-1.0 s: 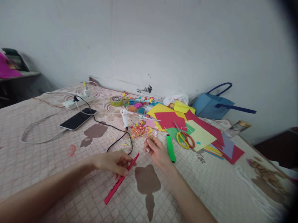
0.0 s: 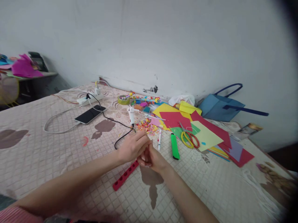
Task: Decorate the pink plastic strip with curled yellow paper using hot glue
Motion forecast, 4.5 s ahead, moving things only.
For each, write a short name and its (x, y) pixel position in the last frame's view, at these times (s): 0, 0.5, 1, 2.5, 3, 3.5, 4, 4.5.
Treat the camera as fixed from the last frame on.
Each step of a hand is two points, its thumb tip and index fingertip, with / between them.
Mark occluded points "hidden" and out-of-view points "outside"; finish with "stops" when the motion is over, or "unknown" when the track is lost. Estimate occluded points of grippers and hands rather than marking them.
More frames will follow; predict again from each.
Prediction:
left hand: (149, 143)/(150, 145) (148, 140)/(151, 141) (145, 143)/(145, 146) (143, 141)/(144, 144) (143, 137)/(143, 141) (142, 135)/(143, 142) (149, 152)/(147, 149) (146, 143)/(148, 143)
right hand: (150, 140)/(143, 158) (154, 137)/(145, 158) (149, 139)/(146, 159) (146, 141)/(143, 156) (149, 140)/(149, 152) (152, 136)/(152, 149) (146, 147)/(150, 161) (147, 142)/(147, 157)

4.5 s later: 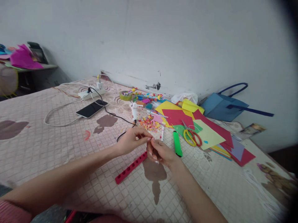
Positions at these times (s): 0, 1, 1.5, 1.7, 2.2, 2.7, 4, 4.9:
pink strip with holes: (132, 167) (132, 167) (134, 166) (133, 158) (138, 143) (141, 143) (134, 147) (134, 143)
left hand: (151, 138)/(152, 139) (143, 126)/(138, 136) (137, 127)/(133, 131) (134, 121)/(133, 120) (143, 146)/(143, 139) (141, 144)/(139, 145) (138, 126)/(140, 131) (138, 138)/(139, 139)
right hand: (152, 137)/(151, 153) (159, 131)/(158, 131) (147, 157)/(142, 154) (147, 156)/(146, 153) (149, 145)/(146, 142) (148, 144)/(144, 143) (143, 133)/(144, 136) (149, 141)/(148, 141)

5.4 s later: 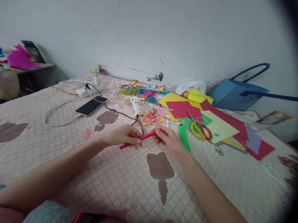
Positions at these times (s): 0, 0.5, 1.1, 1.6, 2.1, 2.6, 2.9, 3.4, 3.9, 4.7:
pink strip with holes: (139, 139) (133, 151) (133, 150) (131, 150) (134, 147) (134, 153) (135, 153) (135, 153) (136, 154) (138, 151)
left hand: (142, 144)/(144, 146) (146, 144)/(147, 147) (146, 145)/(145, 144) (146, 143)/(142, 143) (146, 139)/(144, 143) (148, 141)/(143, 145) stops
right hand: (157, 130)/(154, 132) (151, 133)/(148, 138) (151, 132)/(147, 136) (146, 138)/(147, 139) (151, 132)/(150, 137) (150, 133)/(150, 139) (150, 133)/(148, 137) (150, 134)/(150, 139) (150, 133)/(150, 141) (148, 135)/(149, 141)

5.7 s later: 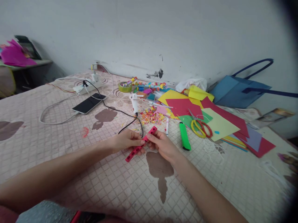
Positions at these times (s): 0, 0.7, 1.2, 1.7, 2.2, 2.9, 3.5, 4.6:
pink strip with holes: (142, 144) (147, 137) (151, 135) (154, 132) (153, 133) (152, 135) (151, 136) (145, 142)

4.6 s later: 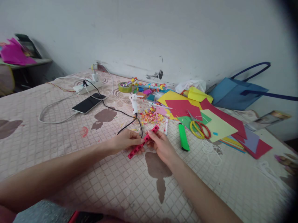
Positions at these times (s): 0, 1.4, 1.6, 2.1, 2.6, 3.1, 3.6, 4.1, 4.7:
pink strip with holes: (144, 142) (134, 154) (136, 151) (136, 151) (136, 152) (138, 149) stops
right hand: (150, 131)/(148, 135) (147, 134)/(146, 136) (148, 134)/(147, 134) (147, 134)/(148, 138) (148, 133)/(148, 139) (145, 136)/(147, 139) (148, 133)/(148, 139) (149, 132)/(149, 138) (145, 136)/(147, 141)

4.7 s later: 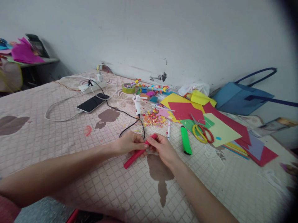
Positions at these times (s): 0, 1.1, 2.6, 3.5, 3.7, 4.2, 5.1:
pink strip with holes: (141, 151) (149, 140) (156, 136) (153, 137) (149, 140) (146, 144) (139, 151)
left hand: (151, 147)/(147, 151) (150, 145)/(147, 151) (149, 143)/(147, 151) (148, 140)/(151, 148) (148, 140)/(151, 148) stops
right hand: (148, 137)/(150, 142) (151, 135)/(152, 138) (151, 135)/(152, 139) (154, 132)/(152, 136) (153, 133)/(150, 138) (156, 131)/(152, 136) (158, 130)/(152, 135)

